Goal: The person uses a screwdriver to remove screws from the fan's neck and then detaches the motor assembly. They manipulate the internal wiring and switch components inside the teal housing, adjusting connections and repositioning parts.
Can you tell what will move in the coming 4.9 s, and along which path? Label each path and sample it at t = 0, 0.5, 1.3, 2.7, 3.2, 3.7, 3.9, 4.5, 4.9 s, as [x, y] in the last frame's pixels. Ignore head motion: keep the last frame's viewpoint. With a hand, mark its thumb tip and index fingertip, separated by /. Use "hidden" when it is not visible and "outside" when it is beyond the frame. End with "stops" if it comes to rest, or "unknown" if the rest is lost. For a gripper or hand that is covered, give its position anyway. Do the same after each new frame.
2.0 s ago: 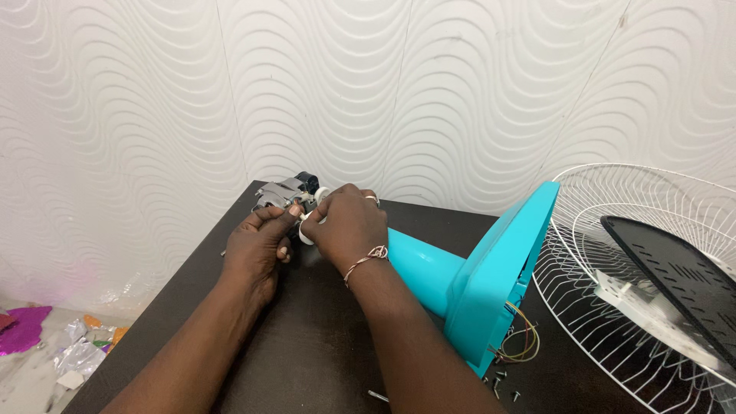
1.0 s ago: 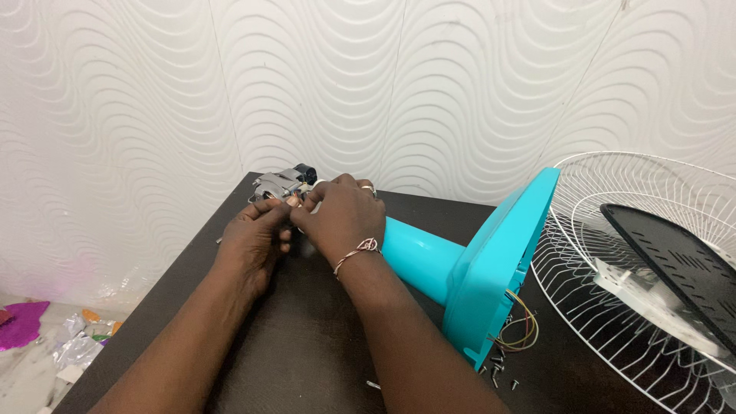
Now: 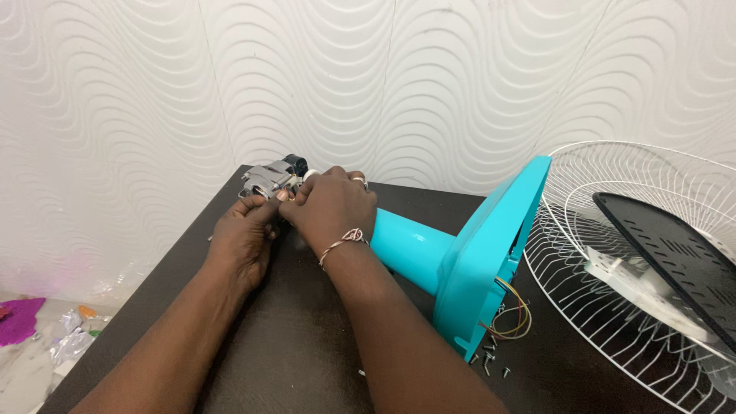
teal fan stand with motor: [451, 259] [448, 258] [447, 255] [486, 239] [438, 260] [438, 260] [434, 265] [433, 263] [413, 250]
bundle of coloured wires: [521, 310] [521, 310] [521, 310] [521, 310] [508, 291] [506, 291] [505, 294] [516, 301] [509, 293]
left hand: [280, 196]/[268, 198] [277, 192]/[266, 195] [276, 197]/[257, 202] [261, 212]/[250, 204] [245, 219]/[232, 211] [458, 346]/[406, 275] [473, 356]/[416, 286] [242, 269]/[211, 248] [227, 238]/[209, 223]
right hand: [281, 204]/[304, 209] [290, 218]/[312, 195] [287, 214]/[301, 215] [393, 286]/[393, 282] [526, 310]/[527, 300] [505, 308]/[517, 282] [505, 312]/[517, 285] [516, 314]/[523, 294] [507, 319]/[513, 293]

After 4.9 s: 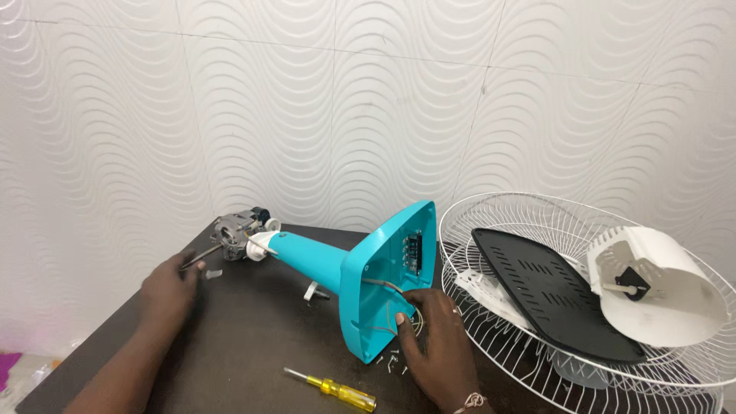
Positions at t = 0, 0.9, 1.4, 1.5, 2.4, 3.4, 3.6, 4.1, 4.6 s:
teal fan stand with motor: [350, 273] [319, 268] [318, 265] [318, 269] [313, 276] [307, 278] [309, 271] stops
bundle of coloured wires: [401, 294] [382, 306] [383, 298] [386, 298] [381, 306] [375, 305] [377, 306] [376, 305] [371, 316]
left hand: [201, 265]/[189, 253] [181, 245]/[171, 242] [193, 258]/[183, 242] [212, 263]/[200, 248] [286, 321]/[276, 287] [267, 319]/[256, 292] [300, 340]/[308, 315] [376, 354]/[373, 340] [364, 343]/[361, 322]
right hand: [398, 314]/[407, 296] [395, 315]/[408, 301] [402, 314]/[405, 302] [407, 307]/[411, 293] [400, 323]/[397, 306] [402, 323]/[403, 308] [403, 323]/[403, 307] [400, 326]/[398, 307] [385, 336]/[391, 306]

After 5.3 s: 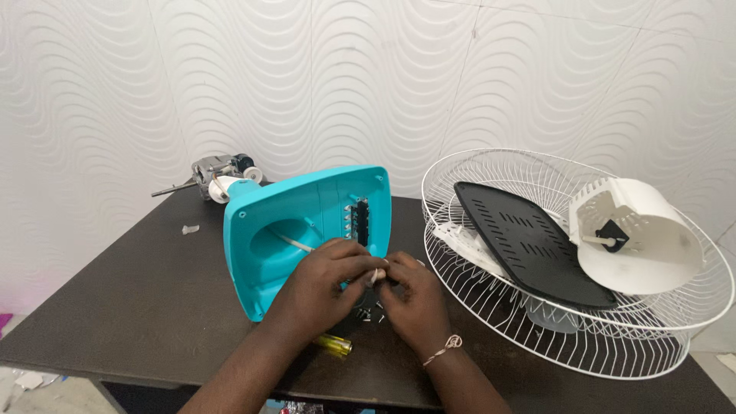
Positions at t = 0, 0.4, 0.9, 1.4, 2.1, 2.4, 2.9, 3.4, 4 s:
teal fan stand with motor: [284, 221] [285, 222] [285, 218] [284, 213] [287, 212] [286, 213] [285, 215] [287, 211] [283, 203]
bundle of coloured wires: [370, 279] [352, 293] [347, 286] [345, 284] [347, 283] [345, 280] [345, 280] [348, 282] [345, 275]
left hand: [375, 277]/[381, 265] [369, 239]/[380, 214] [357, 242]/[354, 229] [352, 238]/[349, 232] [352, 238]/[349, 236] [349, 234]/[351, 222] [350, 231]/[345, 223] [356, 239]/[354, 217] [348, 234]/[351, 220]
right hand: [376, 283]/[372, 271] [361, 281]/[366, 263] [354, 242]/[363, 224] [364, 230]/[363, 231] [362, 228]/[376, 205] [358, 232]/[371, 200] [358, 233]/[374, 205] [358, 233]/[371, 210] [356, 230]/[372, 203]

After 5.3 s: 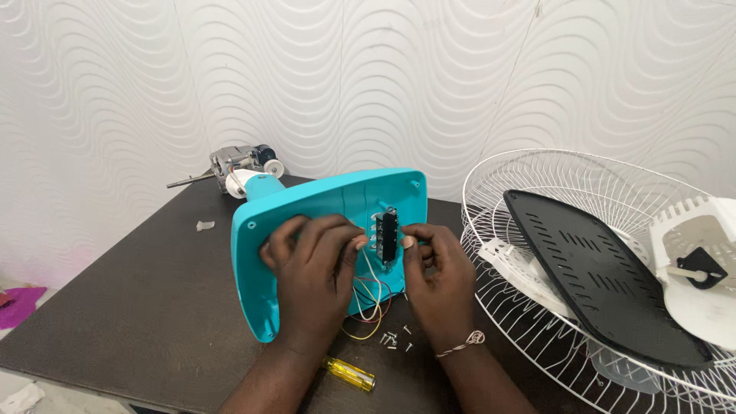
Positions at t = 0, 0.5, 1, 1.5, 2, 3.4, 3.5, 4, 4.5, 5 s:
teal fan stand with motor: [302, 212] [305, 213] [305, 216] [306, 217] [307, 217] [309, 218] [309, 217] [307, 221] [306, 226] [306, 235]
bundle of coloured wires: [369, 299] [371, 299] [371, 299] [375, 306] [374, 306] [378, 314] [377, 313] [375, 308] [374, 311] [363, 322]
left hand: [362, 244]/[358, 238] [360, 246]/[355, 242] [364, 248]/[357, 244] [374, 260]/[367, 252] [365, 256]/[361, 249] [378, 264]/[370, 255] [377, 263]/[370, 253] [372, 259]/[369, 249] [372, 261]/[371, 254] [362, 290]/[357, 280]
right hand: [403, 240]/[405, 231] [379, 254]/[400, 223] [376, 255]/[397, 229] [379, 256]/[399, 226] [381, 257]/[401, 227] [382, 256]/[403, 229] [381, 255]/[404, 226] [383, 256]/[401, 226] [381, 256]/[403, 227] [400, 249]/[433, 224]

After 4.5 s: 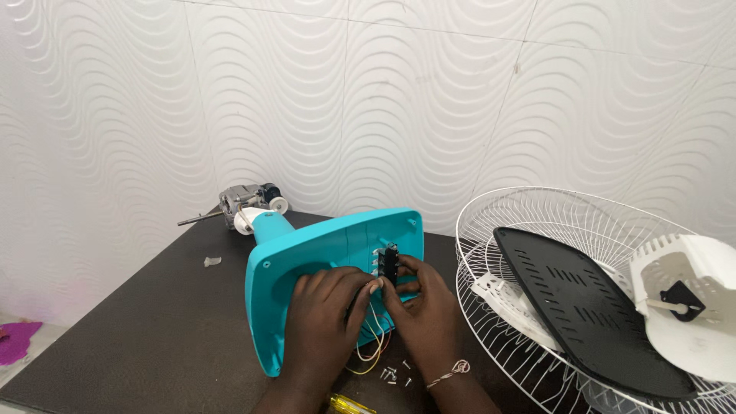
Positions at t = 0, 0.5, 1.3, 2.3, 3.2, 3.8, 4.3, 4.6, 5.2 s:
teal fan stand with motor: [311, 255] [310, 263] [298, 277] [288, 282] [324, 256] [334, 256] [326, 261] [323, 253] [327, 257]
bundle of coloured wires: [374, 337] [363, 348] [324, 341] [304, 345] [308, 313] [310, 322] [322, 323] [322, 303] [322, 303]
left hand: [373, 289]/[371, 282] [363, 317]/[358, 307] [245, 317]/[254, 313] [229, 319]/[238, 316] [218, 285]/[232, 284] [218, 295]/[231, 296] [202, 283]/[216, 282] [213, 237]/[226, 240] [202, 214]/[191, 215]
right hand: [381, 284]/[401, 255] [399, 277]/[429, 253] [378, 295]/[379, 275] [365, 301]/[370, 279] [396, 273]/[395, 255] [404, 268]/[403, 254] [399, 267]/[402, 248] [402, 250]/[402, 230] [405, 250]/[411, 227]

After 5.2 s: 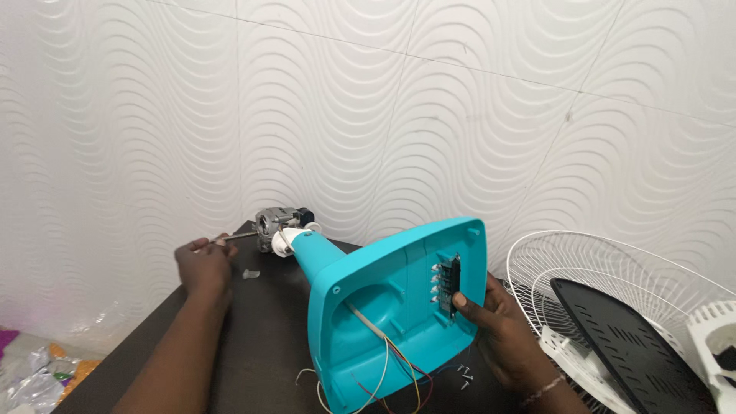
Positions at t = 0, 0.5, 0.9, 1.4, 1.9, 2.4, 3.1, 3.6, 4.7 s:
teal fan stand with motor: [360, 293] [361, 275] [360, 286] [357, 305] [380, 305] [391, 301] [394, 290] [416, 292] [423, 301]
left hand: [221, 236]/[207, 236] [219, 227]/[216, 224] [223, 223]/[221, 217] [224, 224]/[222, 219] [223, 222]/[221, 217] [225, 231]/[221, 229] [227, 249]/[222, 245] [234, 248]/[228, 250] [368, 346]/[334, 305]
right hand: [455, 295]/[452, 268] [453, 258]/[454, 213] [420, 258]/[378, 190] [401, 354]/[322, 336] outside outside/[351, 412] outside/[364, 406] [383, 406]/[453, 347] [395, 395]/[449, 337]

